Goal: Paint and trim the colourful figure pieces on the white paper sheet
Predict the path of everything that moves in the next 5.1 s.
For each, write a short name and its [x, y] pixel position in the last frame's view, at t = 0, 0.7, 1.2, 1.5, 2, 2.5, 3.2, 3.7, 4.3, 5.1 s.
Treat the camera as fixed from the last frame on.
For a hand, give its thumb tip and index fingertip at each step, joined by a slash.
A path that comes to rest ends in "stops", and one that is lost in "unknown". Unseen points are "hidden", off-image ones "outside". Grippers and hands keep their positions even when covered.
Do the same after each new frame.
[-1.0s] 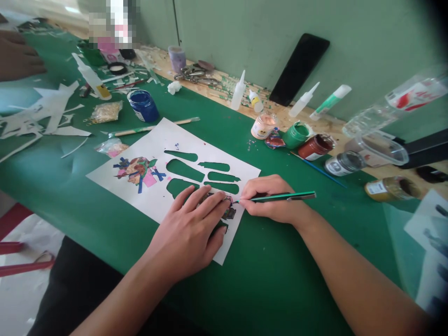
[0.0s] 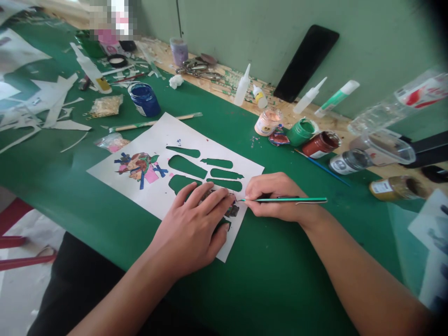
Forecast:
white paper sheet with colourful figures and cut-outs: [174, 189] [167, 208] [166, 244] [168, 239] stops
green craft knife: [283, 200] [287, 186] [281, 196] [277, 195] [276, 194] [276, 196] [278, 197] [279, 196] [281, 196] [283, 197]
right hand: [247, 204]/[257, 209] [251, 180]/[256, 181] [245, 194]/[250, 200] [243, 194]/[247, 200] [240, 195]/[245, 201] [240, 196]/[245, 202] [242, 198]/[250, 204] [244, 198]/[252, 204] [246, 198]/[254, 205] [247, 198]/[257, 204]

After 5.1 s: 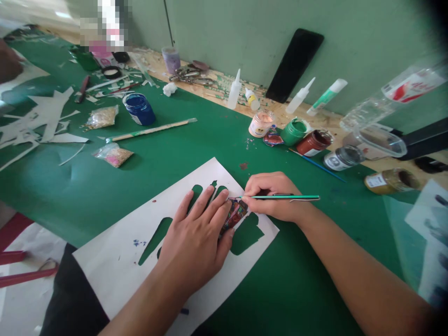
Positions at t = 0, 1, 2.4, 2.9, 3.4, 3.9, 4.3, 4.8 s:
white paper sheet with colourful figures and cut-outs: [168, 242] [170, 245] [186, 204] [183, 201] stops
green craft knife: [279, 197] [287, 195] [257, 206] [252, 208] [250, 210] [251, 214] [254, 216] [256, 216]
left hand: [232, 226]/[233, 201] [230, 227]/[232, 202] [210, 224]/[202, 199] [205, 227]/[207, 204] stops
right hand: [245, 200]/[254, 206] [250, 180]/[240, 176] [220, 208]/[221, 210] [218, 214]/[218, 213] [216, 215]/[216, 216] [217, 216]/[219, 222] [219, 216]/[223, 226] [221, 217]/[226, 226]

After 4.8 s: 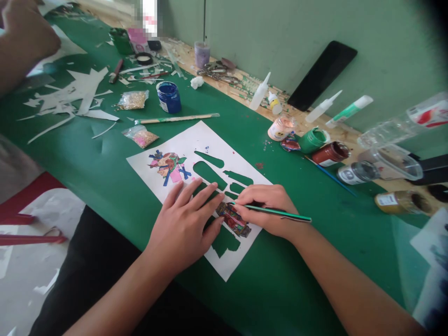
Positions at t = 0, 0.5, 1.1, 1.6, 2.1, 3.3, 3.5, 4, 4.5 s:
green craft knife: [272, 211] [274, 212] [276, 214] [278, 214] [280, 216] [284, 218] [284, 218] [287, 219] [288, 219]
right hand: [237, 207]/[241, 216] [238, 208]/[243, 216] [241, 207]/[245, 216] [242, 209]/[247, 217] [243, 210]/[249, 218] [247, 212]/[253, 221] [248, 213]/[253, 221] [252, 214]/[257, 222] [252, 215]/[258, 222]

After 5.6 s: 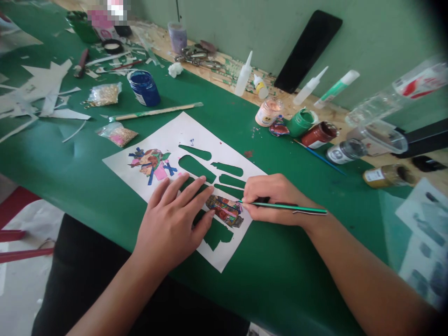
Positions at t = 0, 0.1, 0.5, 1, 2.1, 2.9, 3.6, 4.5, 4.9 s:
white paper sheet with colourful figures and cut-outs: [188, 182] [188, 181] [189, 182] [188, 182] [189, 182] [246, 158] [246, 160] [236, 162] [242, 158]
green craft knife: [283, 206] [284, 207] [286, 207] [288, 208] [302, 185] [249, 204] [257, 203] [273, 208] [255, 205]
left hand: [210, 210]/[213, 189] [210, 209]/[213, 189] [211, 209]/[214, 189] [211, 210]/[214, 189] [210, 210]/[213, 189] [244, 234]/[199, 181] [228, 189]/[220, 177] [223, 178]/[214, 166] [220, 175]/[210, 167]
right hand: [248, 207]/[257, 214] [247, 207]/[257, 213] [249, 207]/[257, 215] [254, 208]/[262, 215] [261, 171]/[255, 172] [233, 193]/[237, 184] [236, 190]/[255, 185] [239, 212]/[259, 193] [236, 202]/[246, 192]

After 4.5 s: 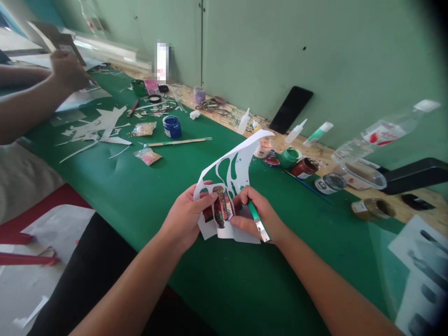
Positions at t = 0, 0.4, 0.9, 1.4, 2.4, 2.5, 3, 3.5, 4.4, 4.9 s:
white paper sheet with colourful figures and cut-outs: [231, 182] [237, 180] [243, 178] [245, 182] [220, 179] [220, 183] [222, 180] [212, 180] [212, 186] [212, 185]
green craft knife: [257, 219] [246, 220] [249, 208] [249, 211] [242, 219] [243, 220] [236, 219] [226, 218] [227, 176] [228, 173]
left hand: [221, 193]/[215, 184] [219, 191]/[212, 184] [220, 194]/[212, 188] [220, 195]/[214, 189] [200, 176]/[189, 160] [202, 177]/[192, 156] [209, 185]/[218, 181] [202, 184]/[209, 182] [201, 181]/[223, 169] [201, 182]/[222, 171]
right hand: [231, 220]/[247, 207] [231, 217]/[239, 208] [242, 200]/[228, 192] [242, 205]/[224, 202] [229, 210]/[222, 207] [229, 207]/[225, 204] [230, 204]/[226, 202] [219, 205]/[218, 198] [201, 180]/[201, 180] [203, 178]/[203, 179]

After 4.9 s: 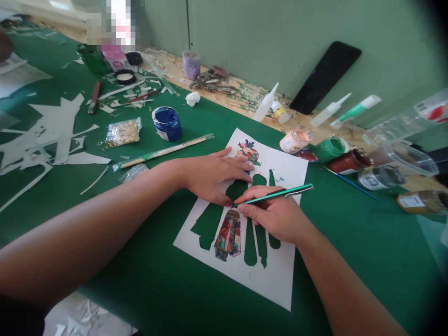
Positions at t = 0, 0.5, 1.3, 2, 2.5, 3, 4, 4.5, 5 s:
green craft knife: [275, 195] [274, 196] [276, 201] [278, 201] [280, 207] [286, 214] [289, 223] [291, 228] [293, 223]
left hand: [229, 205]/[253, 184] [229, 207]/[254, 184] [233, 217]/[253, 175] [232, 217]/[252, 175] [231, 216]/[253, 174] [229, 217]/[252, 175] [230, 216]/[251, 174] stops
right hand: [237, 206]/[234, 205] [236, 207]/[234, 208] [235, 209]/[233, 209] [238, 208]/[236, 210] [241, 210]/[238, 210] [244, 211]/[241, 215] [246, 212]/[249, 223] [246, 213]/[254, 227] [246, 212]/[252, 222]

